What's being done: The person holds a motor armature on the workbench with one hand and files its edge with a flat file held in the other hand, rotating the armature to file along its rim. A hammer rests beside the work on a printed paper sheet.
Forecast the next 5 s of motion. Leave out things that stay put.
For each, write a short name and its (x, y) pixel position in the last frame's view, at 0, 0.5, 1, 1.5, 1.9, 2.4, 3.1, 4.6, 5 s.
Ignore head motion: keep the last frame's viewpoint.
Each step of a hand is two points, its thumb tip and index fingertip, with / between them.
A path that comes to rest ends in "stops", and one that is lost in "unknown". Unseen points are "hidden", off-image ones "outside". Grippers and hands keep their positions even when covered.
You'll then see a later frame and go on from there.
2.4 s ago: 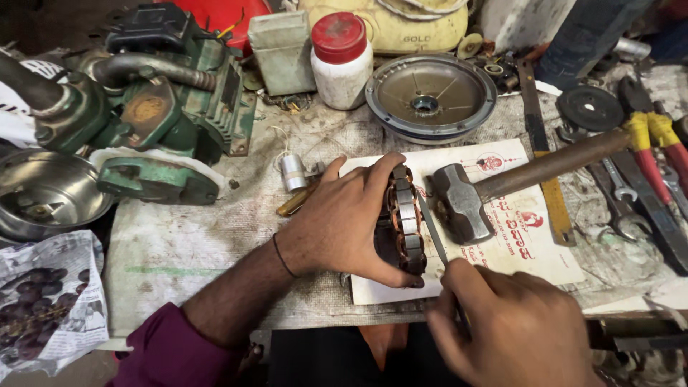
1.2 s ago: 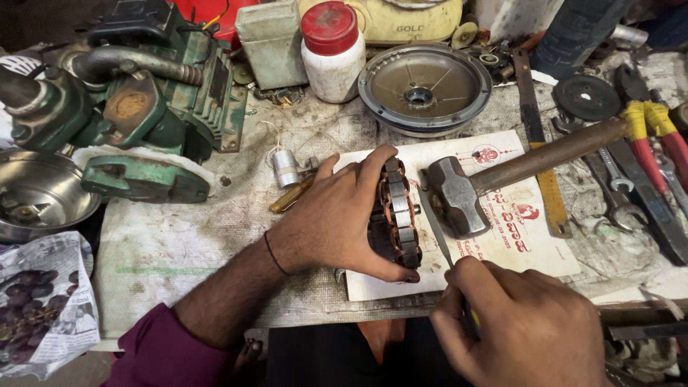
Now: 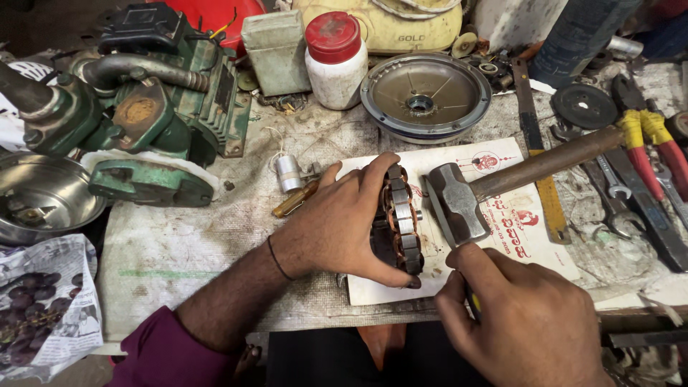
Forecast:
flat file with yellow-black handle: (449, 234) (442, 227) (434, 241) (430, 239) (432, 243) (429, 238) (434, 244) (432, 237) (438, 237)
right hand: (456, 286)/(470, 271) (456, 273)/(457, 248) (448, 286)/(444, 261) (442, 292)/(438, 255) (435, 292)/(438, 261) (430, 291)/(436, 256) (438, 292)/(441, 260) (439, 286)/(441, 255) (443, 284)/(443, 253)

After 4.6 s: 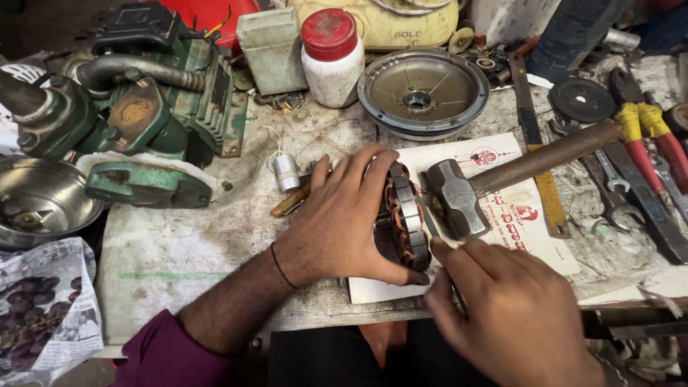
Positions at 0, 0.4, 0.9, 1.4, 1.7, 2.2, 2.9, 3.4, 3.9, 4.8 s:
flat file with yellow-black handle: (434, 234) (441, 233) (436, 243) (434, 237) (434, 240) (432, 228) (444, 251) (448, 246) (445, 246) (436, 236)
left hand: (417, 284)/(389, 147) (415, 279)/(397, 150) (403, 285)/(387, 151) (411, 288)/(383, 150) (412, 288)/(386, 153) (413, 285)/(389, 146) (407, 276)/(399, 148) (409, 283)/(393, 150) (413, 283)/(393, 148) (418, 287)/(405, 146)
right hand: (442, 283)/(444, 252) (447, 280)/(446, 250) (444, 294)/(445, 255) (438, 292)/(443, 254) (436, 287)/(438, 248) (441, 282)/(440, 248) (449, 305)/(447, 264) (450, 303)/(453, 261) (448, 295)/(448, 259) (453, 294)/(452, 259)

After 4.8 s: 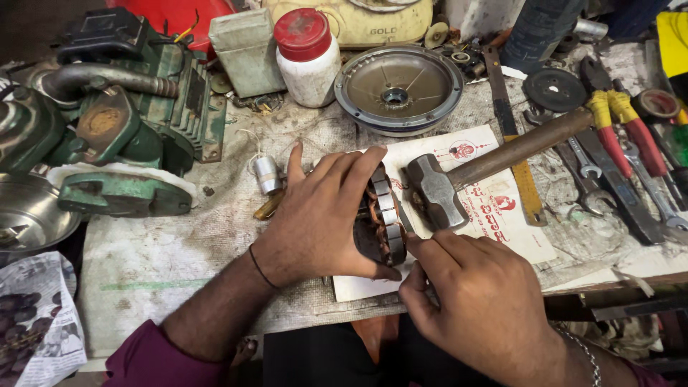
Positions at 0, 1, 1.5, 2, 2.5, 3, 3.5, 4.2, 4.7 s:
motor armature with copper windings: (384, 213) (383, 219) (383, 220) (412, 240) (415, 248) (413, 229) (408, 231) (417, 223) (413, 223)
flat file with yellow-black handle: (410, 230) (420, 252) (421, 253) (443, 262) (451, 269) (457, 270) (456, 279) (447, 268) (452, 272)
left hand: (393, 280)/(374, 144) (391, 279)/(369, 153) (390, 280)/(368, 156) (413, 294)/(388, 165) (449, 300)/(403, 248) (439, 284)/(398, 229) (440, 280)/(389, 220) (439, 270)/(401, 219) (434, 275)/(400, 224)
right hand: (427, 286)/(425, 252) (421, 304)/(421, 259) (424, 299)/(422, 262) (451, 315)/(448, 278) (461, 331)/(459, 288) (465, 317)/(461, 284) (465, 332)/(463, 297) (459, 316)/(454, 288) (456, 312)/(452, 279)

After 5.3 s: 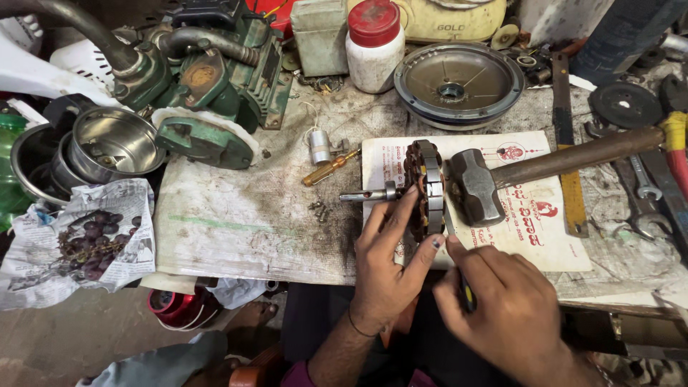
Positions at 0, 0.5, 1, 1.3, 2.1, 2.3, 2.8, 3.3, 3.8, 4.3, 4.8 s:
motor armature with copper windings: (427, 190) (417, 184) (413, 179) (411, 164) (405, 171) (411, 173) (405, 170) (396, 175) (395, 172) (413, 176) (413, 172)
flat file with yellow-black handle: (450, 230) (444, 225) (441, 221) (436, 205) (436, 210) (437, 207) (435, 198) (433, 204) (450, 198) (437, 213) (439, 214)
left hand: (437, 237)/(413, 186) (429, 230)/(405, 180) (427, 221)/(403, 172) (423, 202)/(403, 158) (415, 209)/(391, 164) (422, 214)/(398, 167) (416, 207)/(390, 162) (412, 216)/(379, 166) (417, 221)/(377, 163) (424, 227)/(404, 177) (424, 222)/(406, 175)
right hand: (450, 274)/(450, 244) (446, 269)/(445, 237) (440, 259)/(441, 229) (439, 249)/(437, 215) (431, 257)/(440, 221) (434, 257)/(442, 221) (436, 247)/(442, 213) (436, 259)/(441, 223) (454, 251)/(460, 213) (438, 264)/(445, 228) (435, 259)/(441, 223)

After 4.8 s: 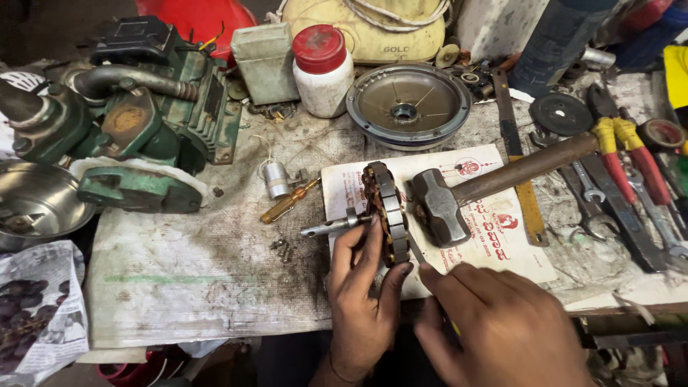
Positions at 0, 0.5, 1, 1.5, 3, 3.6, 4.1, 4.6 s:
motor armature with copper windings: (386, 212) (380, 216) (370, 212) (381, 220) (379, 214) (383, 215) (383, 214) (391, 216)
flat file with yellow-black handle: (419, 256) (415, 265) (405, 246) (416, 259) (413, 250) (415, 248) (415, 246) (415, 239)
left hand: (403, 264)/(379, 217) (399, 266)/(369, 220) (397, 264)/(356, 206) (400, 268)/(370, 214) (394, 262)/(368, 211) (399, 263)/(371, 210) stops
right hand: (421, 307)/(422, 266) (422, 324)/(422, 279) (419, 305)/(420, 269) (420, 308)/(419, 265) (422, 308)/(423, 264) (422, 301)/(422, 264) (417, 292)/(417, 256) (423, 291)/(427, 259)

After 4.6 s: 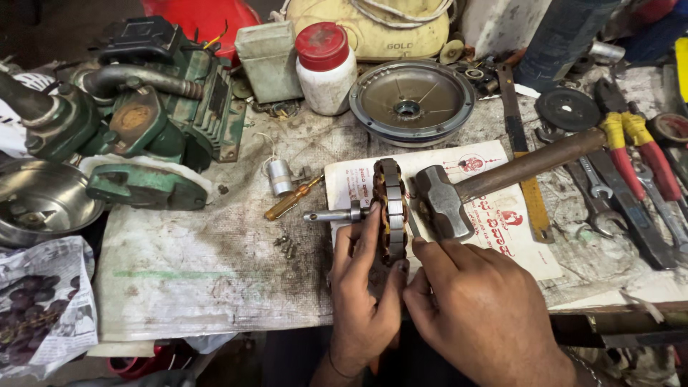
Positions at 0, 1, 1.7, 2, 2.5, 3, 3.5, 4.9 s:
motor armature with copper windings: (390, 210) (388, 210) (387, 211) (375, 208) (376, 207) (384, 207) (380, 206) (379, 202)
left hand: (395, 268)/(374, 204) (396, 264)/(375, 209) (396, 259)/(373, 217) (390, 254)/(363, 212) (393, 255)/(364, 207) (398, 256)/(372, 206) (409, 264)/(366, 207) (398, 255)/(364, 205)
right hand: (423, 285)/(427, 253) (410, 287)/(426, 264) (413, 302)/(424, 258) (415, 300)/(426, 265) (410, 298)/(421, 262) (409, 291)/(424, 259) (415, 294)/(423, 258) (409, 291)/(419, 251)

